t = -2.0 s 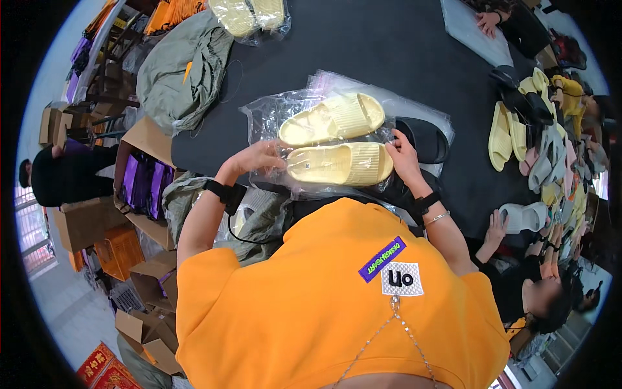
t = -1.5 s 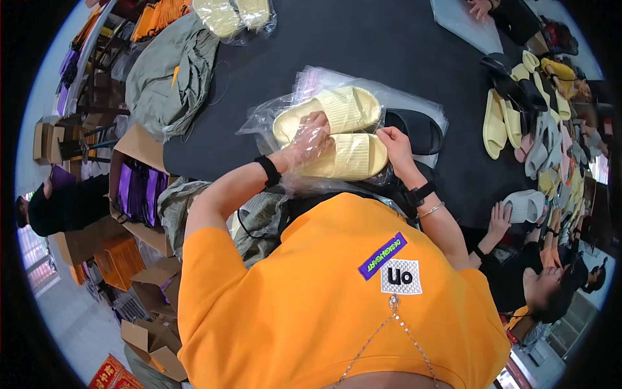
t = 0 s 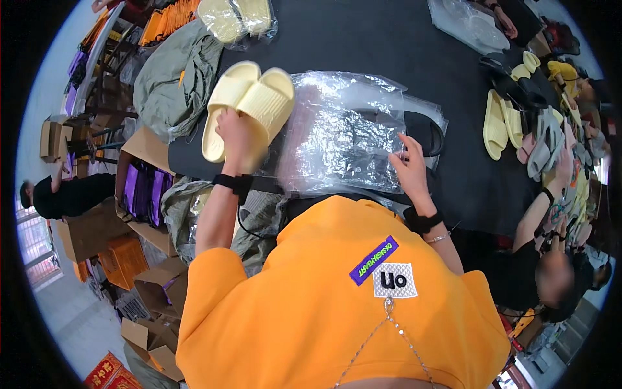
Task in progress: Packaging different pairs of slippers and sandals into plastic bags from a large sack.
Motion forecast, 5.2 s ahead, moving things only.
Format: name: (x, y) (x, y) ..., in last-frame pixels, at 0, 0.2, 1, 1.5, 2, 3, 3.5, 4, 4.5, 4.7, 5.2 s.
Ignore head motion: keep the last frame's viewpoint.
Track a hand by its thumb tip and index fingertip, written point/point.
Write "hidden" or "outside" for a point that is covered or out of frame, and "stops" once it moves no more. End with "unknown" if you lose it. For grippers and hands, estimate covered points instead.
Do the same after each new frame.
pair of yellow slippers: (248, 112) (336, 96) (312, 114) (287, 120) (311, 124) (493, 128) stops
clear plastic bag: (335, 131) (326, 157) (333, 139) (341, 132) (350, 124) (335, 113) (324, 123) (320, 116) (340, 121) (358, 136) (325, 129)
pair of black slippers: (403, 146) (403, 146) (403, 146) (403, 146) (403, 146) (403, 146) (403, 146) (392, 150) (451, 153) (492, 151) (394, 142)
left hand: (244, 117)/(239, 113) (328, 101)/(325, 95) (308, 120)/(306, 111) (280, 128)/(279, 119) (301, 135)/(303, 125) (468, 126)/(483, 121) (362, 162)/(368, 137) (361, 157)/(372, 141) (381, 170)/(398, 154) (399, 186)/(418, 168) (401, 220)/(409, 199)
right hand: (394, 157)/(399, 138) (392, 176)/(393, 163) (395, 174)/(393, 164) (397, 170)/(396, 160) (399, 169)/(402, 151) (386, 170)/(384, 158) (389, 172)/(390, 165) (402, 161)/(397, 146) (478, 163)/(470, 152) (522, 177)/(516, 159) (424, 143)/(415, 136)

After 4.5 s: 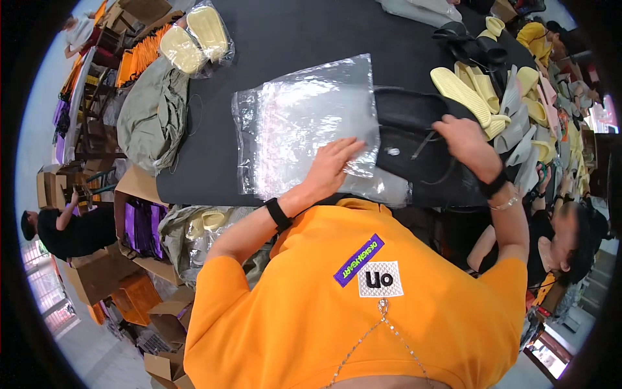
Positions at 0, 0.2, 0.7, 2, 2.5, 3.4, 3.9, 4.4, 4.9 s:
clear plastic bag: (306, 124) (327, 136) (294, 135) (294, 135) (294, 135) hidden hidden hidden hidden
pair of black slippers: (423, 134) (465, 123) (362, 135) (348, 138) stops
large green woven sack: (199, 238) (199, 238) (199, 238) (201, 260) (206, 257) (206, 291) (205, 280) (217, 272) (214, 302)
left hand: (350, 163)/(364, 144) (375, 176)/(392, 156) (384, 210)/(390, 188) (226, 264)/(216, 281) (246, 300)/(239, 295) (231, 305)/(229, 300) (238, 272)/(233, 270) (242, 294)/(234, 286) (254, 343)/(249, 340)
right hand: (451, 137)/(440, 128) (501, 141)/(491, 125) (391, 129)/(381, 124) (255, 218)/(244, 202) (225, 199)/(220, 194) (234, 291)/(231, 285) (246, 284)/(242, 279) (295, 215)/(299, 225) (280, 258)/(289, 260)

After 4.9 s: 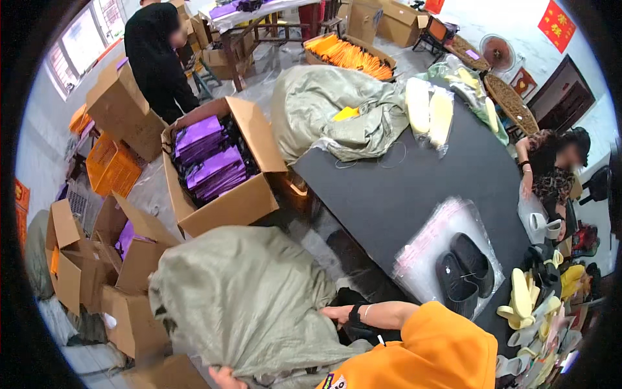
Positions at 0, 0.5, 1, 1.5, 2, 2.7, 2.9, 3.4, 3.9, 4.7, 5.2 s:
large green woven sack: (248, 301) (211, 354) (159, 350) (93, 145) (400, 44) (444, 73) (443, 73) (449, 87) (435, 78) (380, 62) (405, 89)
bagged pair of yellow slippers: (430, 112) (430, 112) (430, 112) (430, 112) (430, 112) (430, 112) (430, 112) (473, 148) (489, 180) (490, 195) (490, 195)
left hand: (225, 364)/(220, 356) outside outside/(108, 385) unknown
right hand: (312, 315)/(311, 321) (275, 350)/(277, 355) (219, 351)/(218, 358) (218, 178)/(183, 193) (413, 95)/(404, 90) (450, 183)/(447, 186) (443, 184)/(440, 187) (480, 173)/(479, 176) (484, 206)/(489, 203) (457, 110)/(468, 106) (507, 189)/(507, 182)

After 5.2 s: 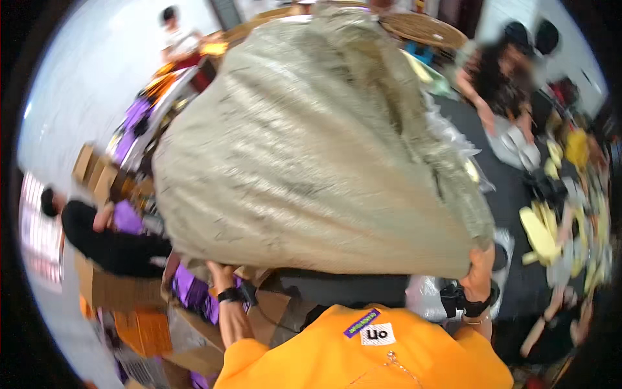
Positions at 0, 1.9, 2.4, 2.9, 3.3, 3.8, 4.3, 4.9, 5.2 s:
pair of black slippers: (480, 270) (480, 270) (489, 278) (486, 275) (492, 274) (506, 276) (517, 276) (553, 290) (553, 290)
large green woven sack: (316, 156) (340, 158) (410, 217) stops
pair of light grey slippers: hidden (454, 185) (454, 185) (454, 185) (454, 185) (454, 185) (454, 171) (482, 226) (483, 243)
clear plastic bag: hidden (447, 187) (447, 187) (447, 187) (447, 187) (447, 187) (452, 177) (480, 227) (480, 243)
bagged pair of light grey slippers: hidden (439, 235) (439, 235) (438, 222) (423, 217) (457, 231) stops
left hand: (205, 247)/(218, 239) (309, 164)/(320, 143) (433, 246)/(446, 239) (443, 238)/(447, 222) (434, 239)/(432, 230) (462, 257)/(467, 247) (450, 196)/(439, 183) (477, 263)/(478, 250) (469, 273)/(468, 260)
right hand: (469, 248)/(469, 220) (360, 279)/(369, 259) (480, 289)/(483, 279) (473, 301)/(485, 276) (477, 298)/(486, 274) (476, 277)/(480, 263) (477, 276)/(481, 265) (476, 270)/(474, 265) (491, 272)/(491, 271)

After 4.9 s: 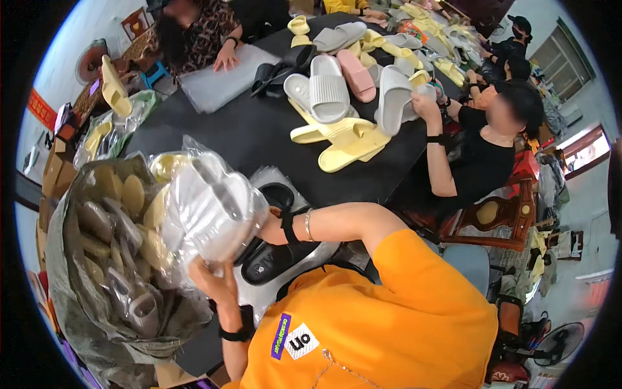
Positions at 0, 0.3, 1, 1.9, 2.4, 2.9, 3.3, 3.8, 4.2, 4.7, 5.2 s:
pair of black slippers: (274, 243) (274, 243) (343, 30) hidden hidden hidden hidden hidden hidden hidden hidden
pair of light grey slippers: (214, 212) (230, 222) (226, 221) (281, 229) (283, 225) (280, 223) (280, 226) (276, 243) (276, 240) (272, 242) (270, 242)
clear plastic bag: (208, 219) (224, 229) (220, 232) (271, 237) (272, 236) (269, 232) (266, 240) (262, 249) (263, 247) (260, 249) (262, 244)
bagged pair of light grey slippers: (185, 257) (185, 257) (185, 257) (185, 257) (185, 257) (160, 231) (180, 243) stops
left hand: (226, 259)/(207, 256) (245, 259)/(225, 258) (248, 261)/(227, 259) (237, 274)/(220, 276) (217, 269)/(217, 265) (179, 224)/(183, 225) (226, 264)/(229, 276) (234, 298)/(223, 295) (253, 285)/(242, 280) (252, 299)/(241, 284) (256, 269)/(254, 255)
right hand: (273, 229)/(270, 225) (282, 221)/(282, 219) (373, 37)/(355, 21) (324, 209)/(320, 199) (325, 208)/(320, 198) (324, 211)/(319, 202) (324, 210)/(319, 203) (319, 214)/(315, 206) (320, 212)/(319, 204) (322, 214)/(318, 205) (320, 214)/(316, 210)

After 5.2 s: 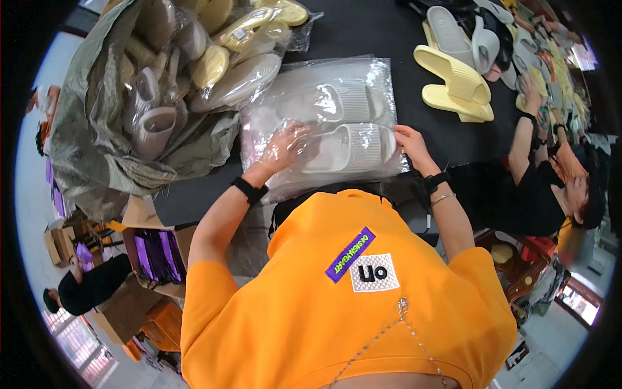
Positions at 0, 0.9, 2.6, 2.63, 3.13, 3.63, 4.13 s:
pair of light grey slippers: (335, 126) (267, 153) (282, 109) (282, 109) (265, 162) (332, 129) (429, 49)
clear plastic bag: (326, 124) (324, 127) (339, 122) stops
left hand: (303, 144)/(310, 129) (258, 162)/(257, 152) (280, 112)/(279, 101) (278, 113)/(276, 103) (257, 172)/(254, 165) (309, 146)/(318, 135) (294, 121)/(291, 106)
right hand: (395, 134)/(391, 129) (400, 141)/(397, 142) (386, 154)/(384, 145) (386, 155)/(384, 144) (385, 157)/(386, 137) (366, 140)/(360, 114) (462, 82)/(466, 72)

